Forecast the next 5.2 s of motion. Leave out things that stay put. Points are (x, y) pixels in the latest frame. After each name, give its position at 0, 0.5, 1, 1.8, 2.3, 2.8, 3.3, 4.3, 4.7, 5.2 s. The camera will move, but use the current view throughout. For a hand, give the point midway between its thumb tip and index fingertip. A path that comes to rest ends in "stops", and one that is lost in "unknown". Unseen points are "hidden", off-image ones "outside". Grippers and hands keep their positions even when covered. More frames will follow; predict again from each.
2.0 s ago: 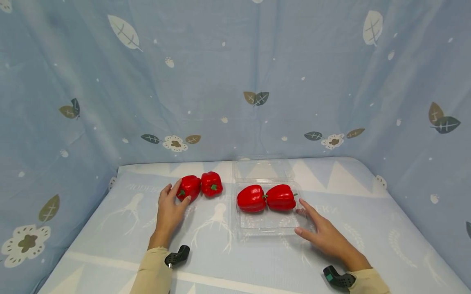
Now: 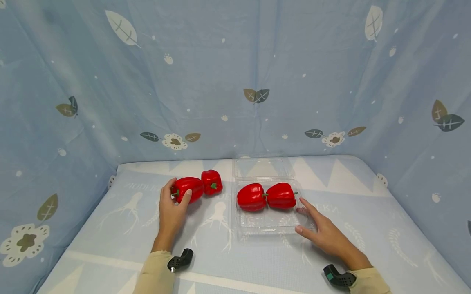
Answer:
red bell pepper: (189, 189) (196, 192) (204, 199) (209, 201) (214, 202) (213, 203) (214, 205) (239, 205) (249, 196) (262, 200)
left hand: (180, 185) (189, 189) (197, 196) (203, 197) (212, 201) (212, 201) (212, 202) (238, 202) (248, 195) (261, 197)

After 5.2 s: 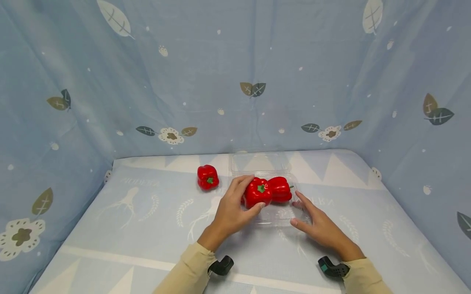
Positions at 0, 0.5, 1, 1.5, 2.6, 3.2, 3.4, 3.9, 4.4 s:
red bell pepper: (258, 194) (265, 197) (269, 200) (272, 202) (280, 206) (282, 207) stops
left hand: (257, 191) (264, 195) (270, 199) (273, 199) (284, 204) (283, 206) stops

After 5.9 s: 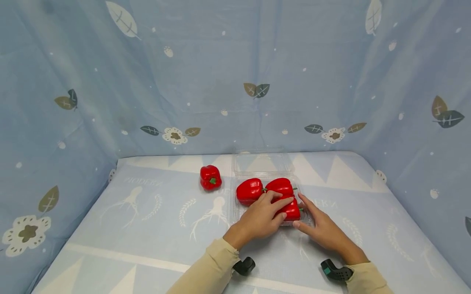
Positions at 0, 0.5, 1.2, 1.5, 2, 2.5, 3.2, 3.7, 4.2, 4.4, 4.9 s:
left hand: (287, 208) (284, 206) (245, 191) (220, 180) (209, 176) (208, 175) (208, 176) (206, 174) (210, 176) (210, 179) (209, 186)

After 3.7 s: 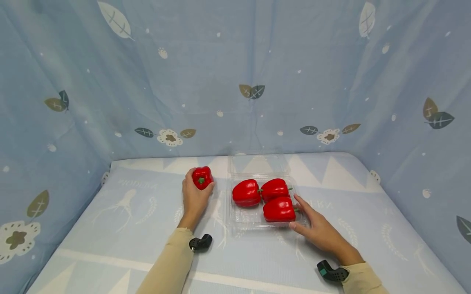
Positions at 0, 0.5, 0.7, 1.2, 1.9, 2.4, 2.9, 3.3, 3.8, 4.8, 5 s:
red bell pepper: (202, 178) (206, 180) (207, 184) (207, 188) (209, 189) (212, 190) (215, 191) (216, 191) (220, 193) (237, 193) (237, 193)
left hand: (202, 176) (206, 178) (205, 181) (205, 188) (206, 191) (209, 193) (210, 192) (213, 192) (217, 192) (236, 192) (236, 191)

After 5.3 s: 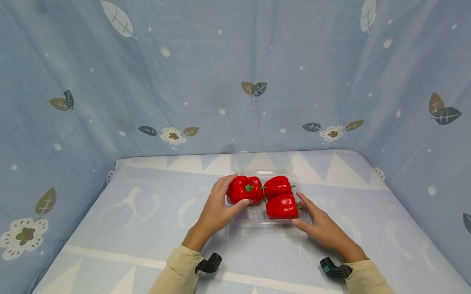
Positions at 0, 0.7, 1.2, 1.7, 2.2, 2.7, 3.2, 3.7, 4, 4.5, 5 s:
red bell pepper: (241, 190) (251, 200) (252, 202) (252, 205) stops
left hand: (241, 189) (253, 200) (254, 202) (254, 205) (257, 206) (257, 205) (258, 207) (258, 207) (255, 203) (229, 181) (227, 173)

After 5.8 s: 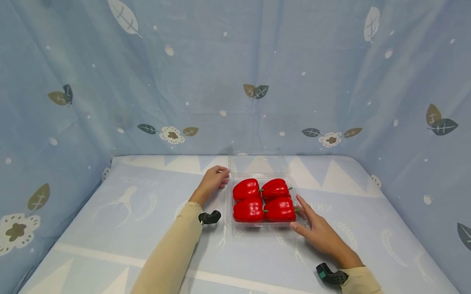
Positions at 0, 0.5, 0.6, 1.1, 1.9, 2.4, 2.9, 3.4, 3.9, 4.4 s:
left hand: (227, 171) (228, 167) (228, 167) (229, 162) (230, 158) (232, 154) (231, 152) (228, 161) (231, 166) (235, 182)

